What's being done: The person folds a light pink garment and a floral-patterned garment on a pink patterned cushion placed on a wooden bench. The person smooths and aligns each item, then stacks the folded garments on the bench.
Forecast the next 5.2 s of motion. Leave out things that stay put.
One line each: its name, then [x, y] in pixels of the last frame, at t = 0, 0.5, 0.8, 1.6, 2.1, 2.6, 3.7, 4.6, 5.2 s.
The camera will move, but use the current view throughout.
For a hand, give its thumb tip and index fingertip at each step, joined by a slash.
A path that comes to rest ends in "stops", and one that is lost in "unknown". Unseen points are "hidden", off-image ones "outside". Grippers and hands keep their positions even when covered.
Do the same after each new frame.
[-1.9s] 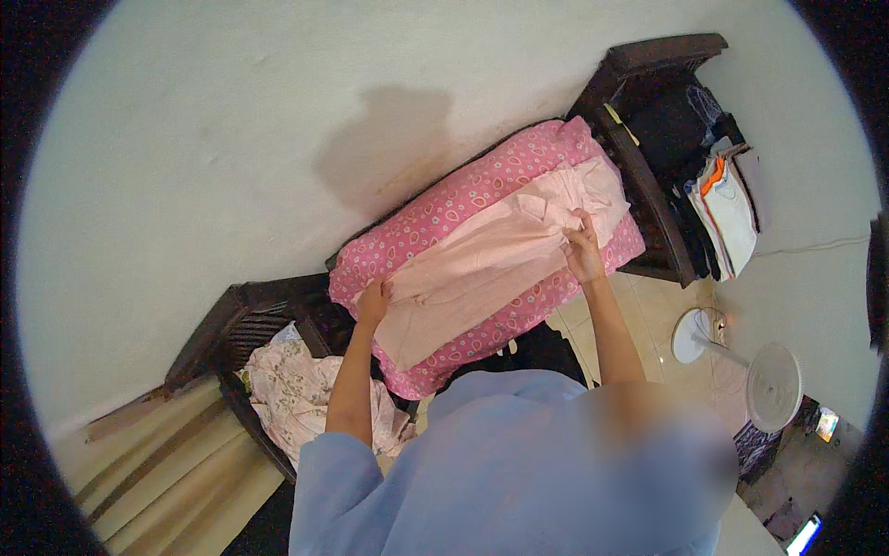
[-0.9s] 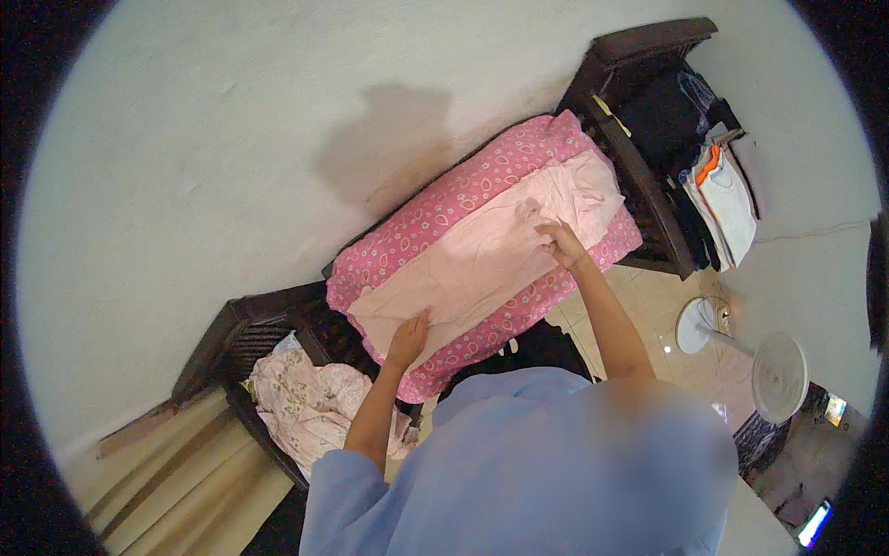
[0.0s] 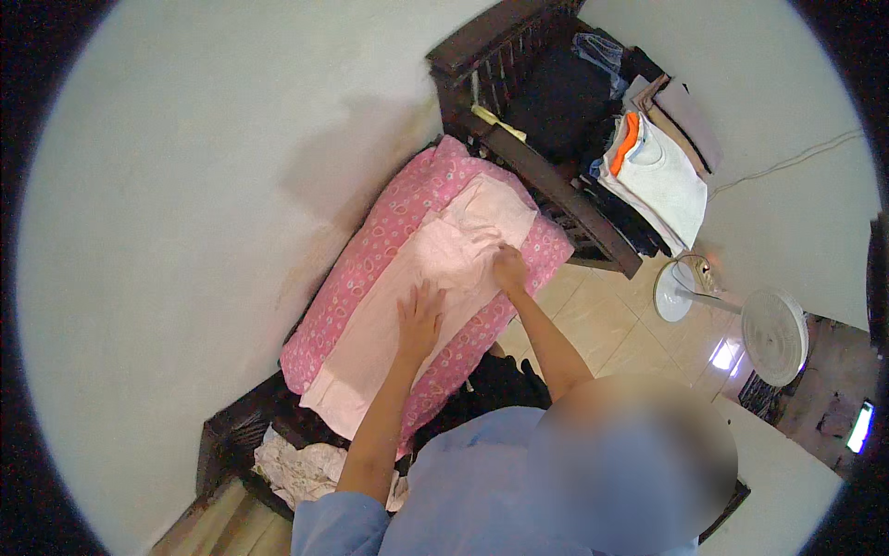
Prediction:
light pink garment: [417, 289] [428, 274] [430, 268] [430, 276] [424, 273] [416, 297] [401, 322] [364, 377] [375, 362]
left hand: [440, 318]/[441, 294] [476, 269]/[476, 245] [477, 272]/[474, 246] [516, 267]/[513, 248] [418, 275]/[433, 269] [424, 290]/[405, 270] [457, 327]/[448, 301] [368, 349]/[386, 330] [392, 363]/[391, 351]
right hand: [490, 255]/[502, 242] [475, 227]/[479, 214] [514, 188]/[500, 195] [517, 222]/[514, 225] [482, 230]/[475, 220] [502, 290]/[495, 277] [491, 267]/[499, 247] [397, 398]/[375, 376] [420, 308]/[424, 301]

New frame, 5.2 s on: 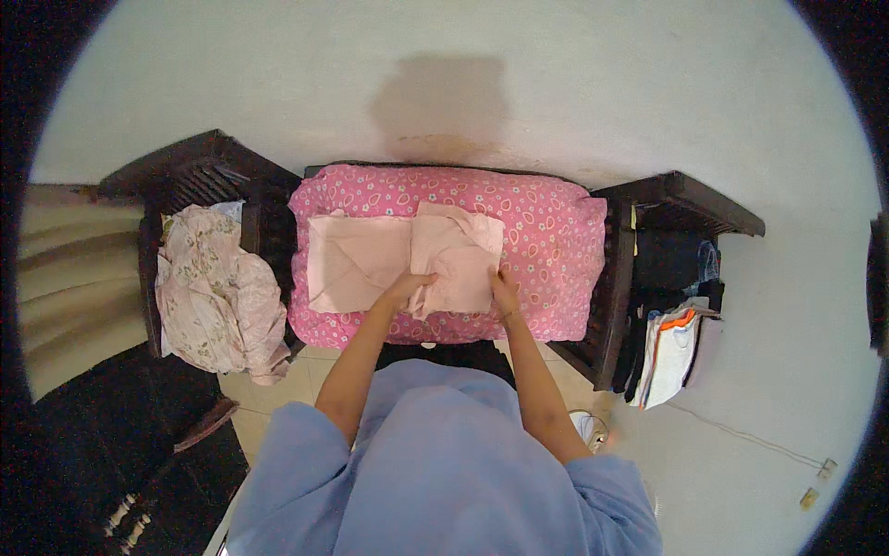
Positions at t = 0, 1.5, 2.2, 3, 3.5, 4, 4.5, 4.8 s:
light pink garment: [410, 261] [437, 264] [486, 258] [522, 268] [506, 260] [467, 261] [452, 268] [450, 267]
left hand: [435, 278]/[433, 268] [542, 281]/[546, 271] [525, 251]/[521, 234] [587, 257]/[582, 253] [509, 244]/[510, 241] [519, 280]/[513, 253] [548, 286]/[537, 258] [544, 291]/[529, 265]
right hand: [489, 266]/[488, 264] [564, 256]/[542, 248] [504, 296]/[518, 268] [586, 310]/[589, 296] [527, 306]/[532, 288] [556, 282]/[556, 269] [574, 287]/[566, 281] [576, 287]/[568, 280]

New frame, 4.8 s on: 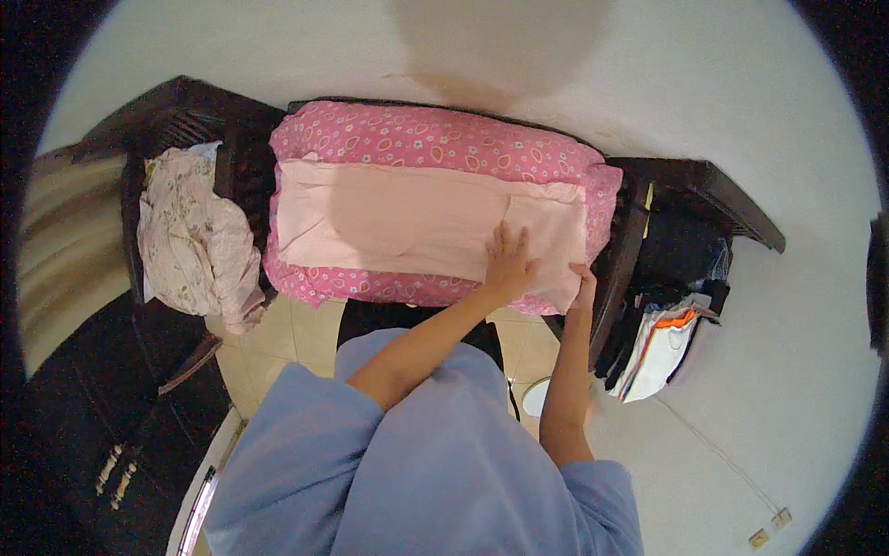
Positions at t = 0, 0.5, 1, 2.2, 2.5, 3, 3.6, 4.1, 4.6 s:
light pink garment: [433, 222] [380, 220] [384, 218] [339, 223] [351, 215] [336, 213] [443, 217] stops
left hand: [536, 263]/[523, 230] [401, 204]/[418, 202] [411, 236]/[407, 221] [317, 231]/[342, 215] [313, 240]/[322, 232] [336, 195]/[359, 193] [365, 233]/[370, 231] [397, 245]/[387, 234] [382, 188]/[365, 186]
right hand: [572, 264]/[564, 254] [409, 236]/[421, 204] [483, 225]/[489, 220] [346, 237]/[356, 213] [414, 218]/[430, 212] [358, 235]/[348, 202] [469, 286]/[474, 266] [499, 223]/[511, 213] [497, 181]/[505, 182]

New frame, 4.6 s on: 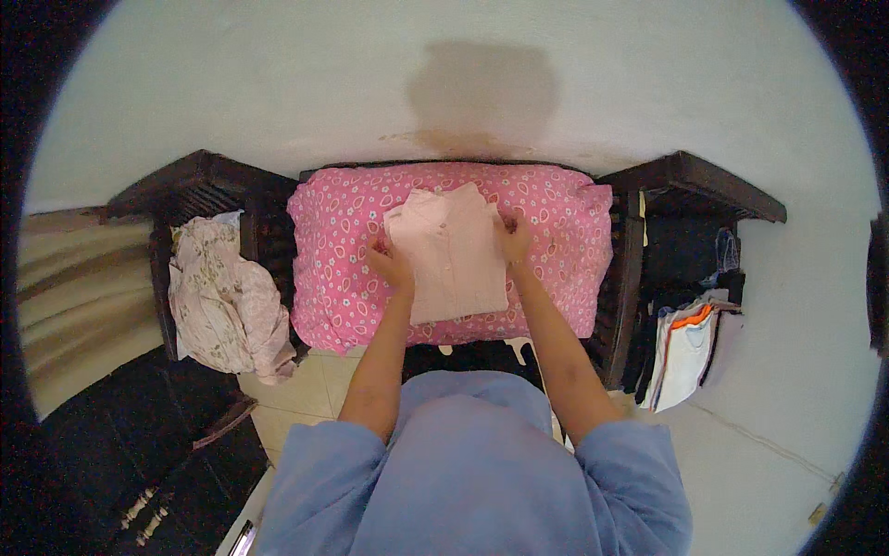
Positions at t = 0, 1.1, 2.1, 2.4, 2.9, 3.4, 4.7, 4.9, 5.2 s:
light pink garment: [449, 254] [556, 369] [677, 353] [688, 361] [693, 367] stops
floral-patterned garment: [215, 299] [215, 299] [215, 299] [215, 299] [215, 299] [215, 299] [215, 299] [219, 330] [212, 347]
left hand: [393, 238]/[378, 237] [524, 347]/[534, 333] [659, 316]/[649, 313] [667, 327]/[666, 310] [604, 337]/[621, 311] [375, 337]/[340, 321] [305, 365]/[282, 370] unknown
right hand: [495, 219]/[504, 219] [596, 409]/[589, 375] [669, 376]/[671, 373] [680, 384]/[692, 388] [618, 362]/[623, 345] [473, 330]/[461, 319] [271, 352]/[272, 348] [269, 355]/[267, 353] [262, 367]/[251, 367]

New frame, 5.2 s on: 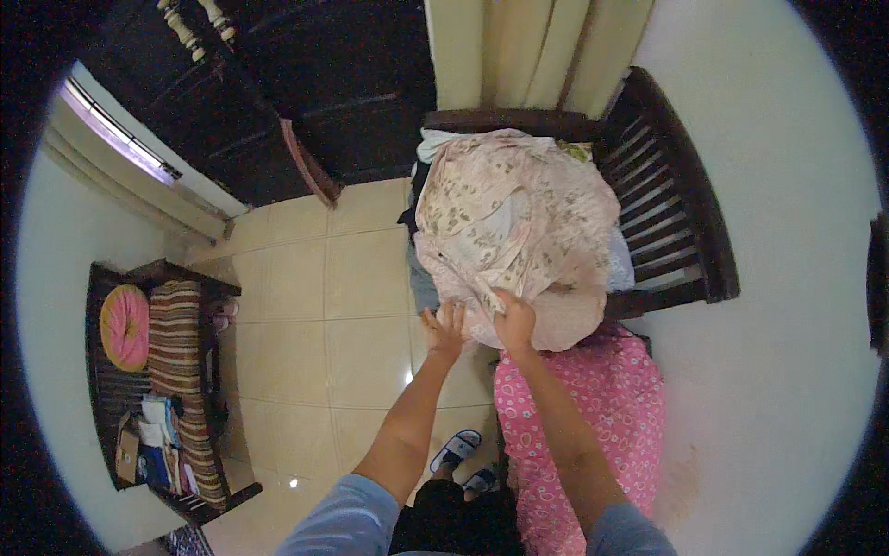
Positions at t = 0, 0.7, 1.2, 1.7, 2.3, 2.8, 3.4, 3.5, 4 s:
floral-patterned garment: [514, 222] [628, 422] [605, 523] [602, 514] [647, 548] [628, 527] [622, 537] [622, 538] [619, 547]
left hand: [465, 338]/[459, 307] [576, 377]/[594, 374] [555, 511]/[553, 504] [588, 525]/[591, 518] outside/[685, 549] [658, 543]/[653, 534] outside/[625, 541] outside/[623, 546] outside
right hand: [499, 313]/[497, 294] [673, 543]/[676, 536] outside [598, 529]/[598, 530] outside [640, 550]/[642, 547] outside outside/[614, 555] [605, 555]/[604, 555]

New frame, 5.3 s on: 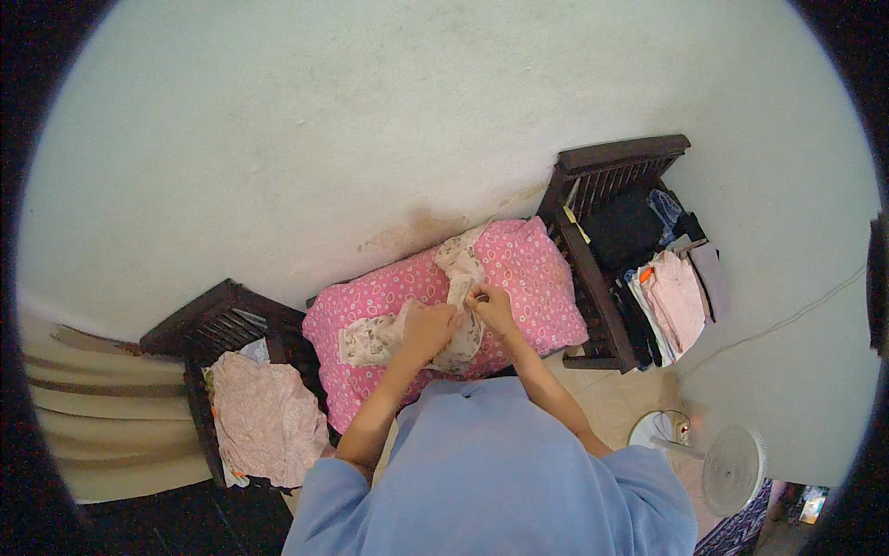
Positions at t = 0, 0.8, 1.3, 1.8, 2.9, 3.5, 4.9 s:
floral-patterned garment: [442, 309] [444, 304] [450, 306] [440, 313] [498, 227] [567, 252] [427, 308]
left hand: [460, 316]/[450, 318] [457, 310]/[450, 303] [470, 334]/[461, 332] [456, 299]/[465, 285] [425, 191]/[419, 181] [518, 214]/[511, 207] [372, 373]/[372, 374]
right hand: [469, 299]/[469, 299] [461, 296]/[465, 294] [486, 302]/[488, 303] [472, 294]/[470, 289] [568, 216]/[566, 208] [668, 253]/[673, 244] [523, 314]/[514, 317]

